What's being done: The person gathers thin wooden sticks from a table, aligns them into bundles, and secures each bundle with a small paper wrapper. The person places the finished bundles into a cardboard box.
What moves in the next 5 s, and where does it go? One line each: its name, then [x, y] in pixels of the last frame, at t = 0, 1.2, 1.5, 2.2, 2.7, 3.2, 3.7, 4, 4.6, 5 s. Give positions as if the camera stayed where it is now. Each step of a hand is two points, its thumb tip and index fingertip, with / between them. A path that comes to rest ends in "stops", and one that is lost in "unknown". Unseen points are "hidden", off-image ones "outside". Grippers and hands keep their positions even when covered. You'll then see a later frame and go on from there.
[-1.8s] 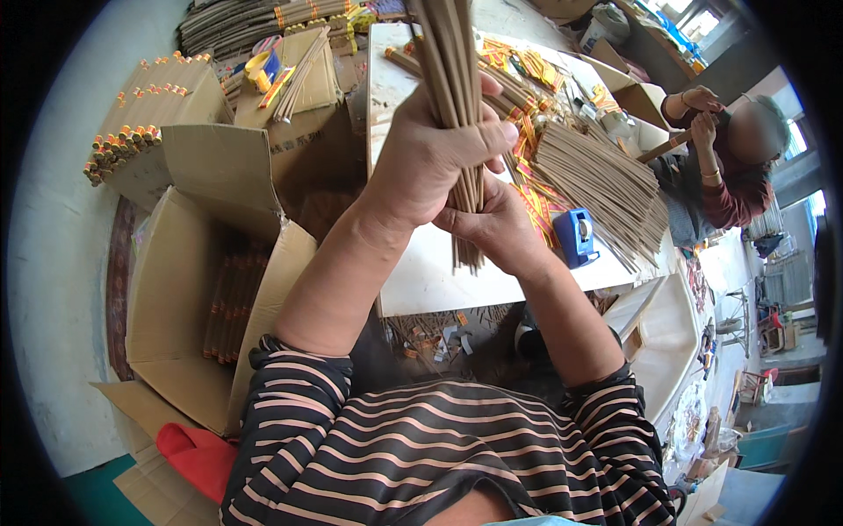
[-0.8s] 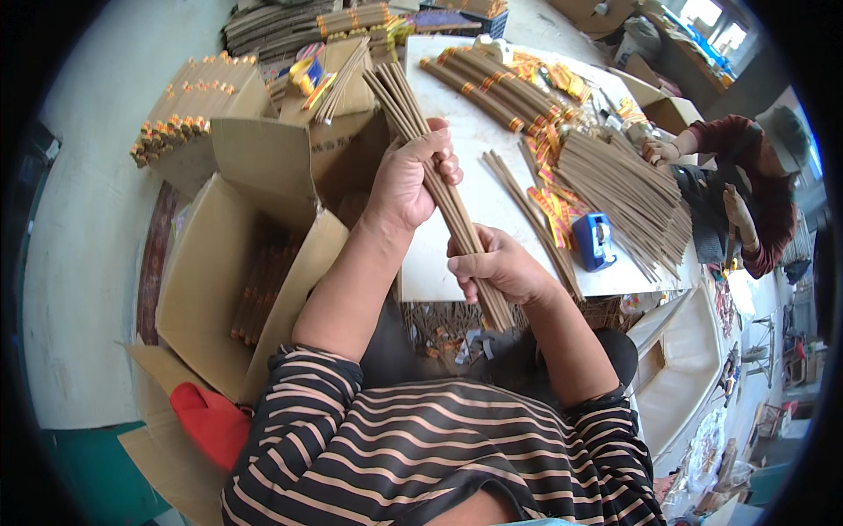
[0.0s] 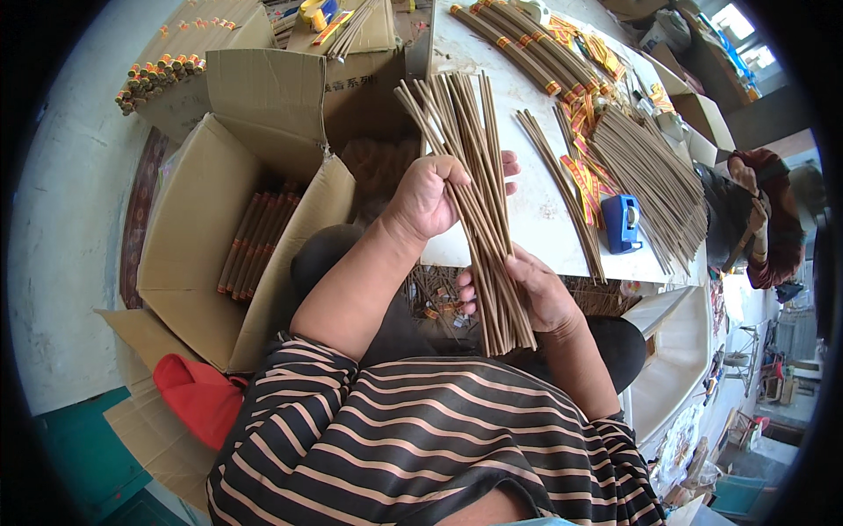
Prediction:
large bundle of thin wooden sticks: [479, 217] [485, 213] [489, 210] [478, 195] [492, 211] [500, 211] [489, 177] [557, 117] [543, 127] [504, 161]
small bunch of thin wooden sticks: [565, 188] [565, 188] [565, 188] [565, 188] [570, 175] [584, 160] hidden hidden hidden hidden
left hand: [463, 172]/[506, 152] [489, 157]/[488, 145] [494, 148]/[491, 159] [470, 130]/[462, 145] [496, 149]/[482, 160] [501, 148]/[505, 157] [501, 138]/[498, 137] [586, 154]/[578, 127] [576, 150]/[564, 136] [533, 127]/[524, 120]
right hand: [513, 249]/[475, 248] [479, 277]/[478, 269] [482, 268]/[491, 268] [579, 250]/[592, 250] [586, 245]/[594, 243] [586, 238]/[584, 243] [521, 253]/[529, 242] [496, 215]/[526, 174] [487, 189]/[512, 146] [485, 243]/[489, 238]

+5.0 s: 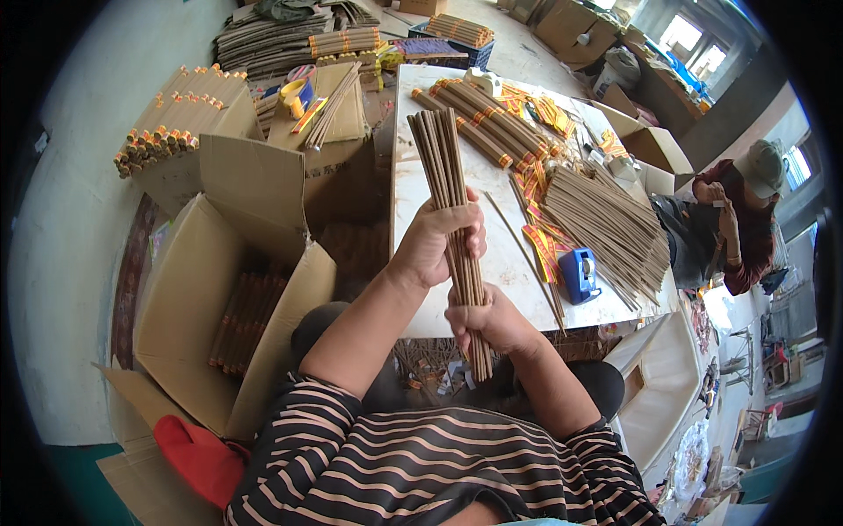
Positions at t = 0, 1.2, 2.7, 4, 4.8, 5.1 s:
large bundle of thin wooden sticks: [457, 241] [428, 301] [426, 307] [421, 279] stops
left hand: [477, 210]/[470, 204] [425, 231]/[420, 244] [412, 226]/[409, 239] [428, 241]/[423, 258] stops
right hand: [449, 313]/[453, 308] [429, 353]/[438, 352] [426, 364]/[436, 358] [455, 332]/[463, 331] stops

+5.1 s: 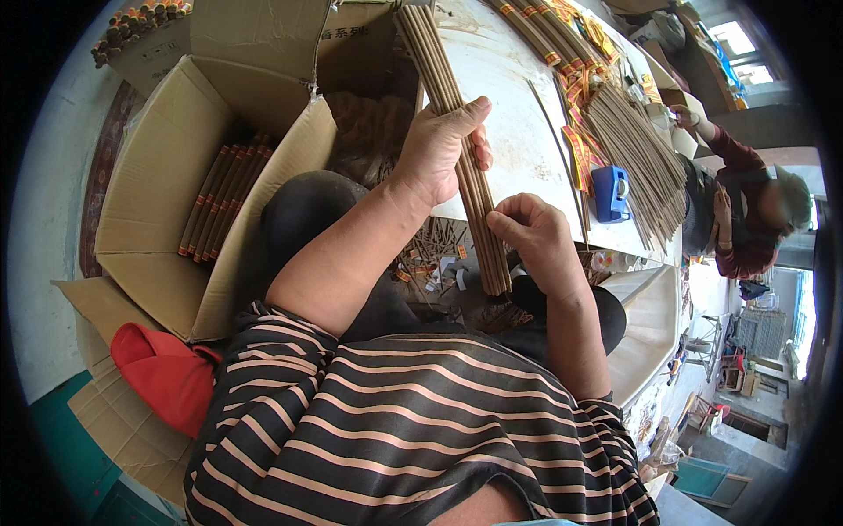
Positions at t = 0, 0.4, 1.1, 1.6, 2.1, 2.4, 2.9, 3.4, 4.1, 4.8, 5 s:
large bundle of thin wooden sticks: [465, 151] [465, 151] [454, 164] [455, 169] [451, 170] [459, 160] [459, 169] [460, 168] [457, 163] [449, 143] [444, 140]
left hand: [485, 100]/[478, 121] [486, 105]/[476, 122] [468, 82]/[456, 98] [469, 91]/[458, 96] [460, 86]/[449, 94] [479, 108]/[465, 116] [480, 100]/[464, 107] [478, 104]/[465, 107] [476, 106]/[463, 101] [466, 91]/[450, 95] [451, 80]/[438, 89]
right hand: [490, 215]/[494, 220] [489, 217]/[496, 219] [446, 250]/[458, 250] [449, 249]/[460, 251] [449, 248]/[460, 250] [453, 242]/[466, 238] [442, 252]/[458, 250] [443, 247]/[457, 245] [451, 236]/[466, 235] [491, 203]/[487, 209] [506, 213]/[510, 213]

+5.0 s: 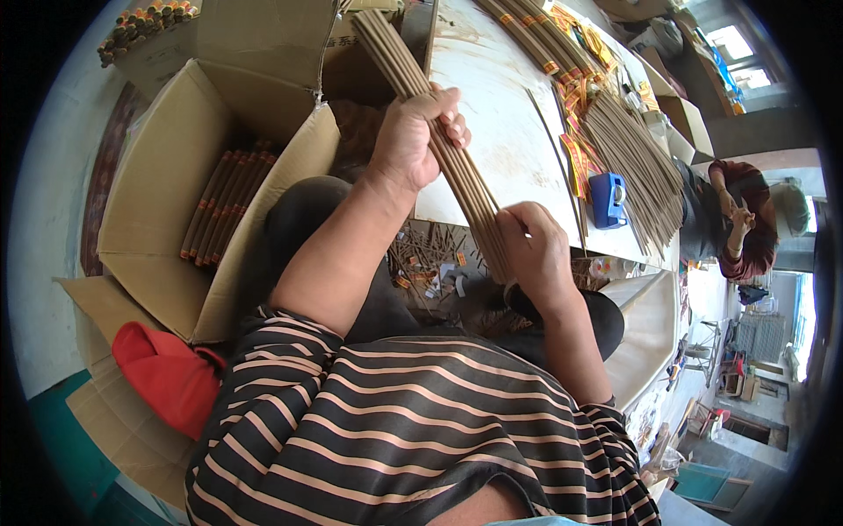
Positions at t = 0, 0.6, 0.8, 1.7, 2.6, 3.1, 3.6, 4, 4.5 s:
large bundle of thin wooden sticks: [445, 147] [434, 143] [442, 158] [443, 157] [440, 154] [504, 99] [557, 115] [459, 123] [452, 131]
single thin wooden stick: hidden [557, 170] [484, 140] hidden hidden hidden hidden hidden hidden
left hand: [452, 89]/[439, 98] [427, 70]/[413, 93] [438, 77]/[436, 97] [443, 81]/[438, 105] [453, 84]/[445, 99] [566, 99]/[543, 96] [572, 149]/[555, 142] [487, 79]/[472, 88] [473, 84]/[461, 89]
right hand: [505, 219]/[508, 219] [568, 276]/[566, 278] [521, 245]/[523, 230] [468, 228]/[461, 195] [440, 238]/[455, 234] [453, 193]/[463, 188] [471, 162]/[482, 142] [448, 199]/[461, 198] [452, 209]/[468, 208]

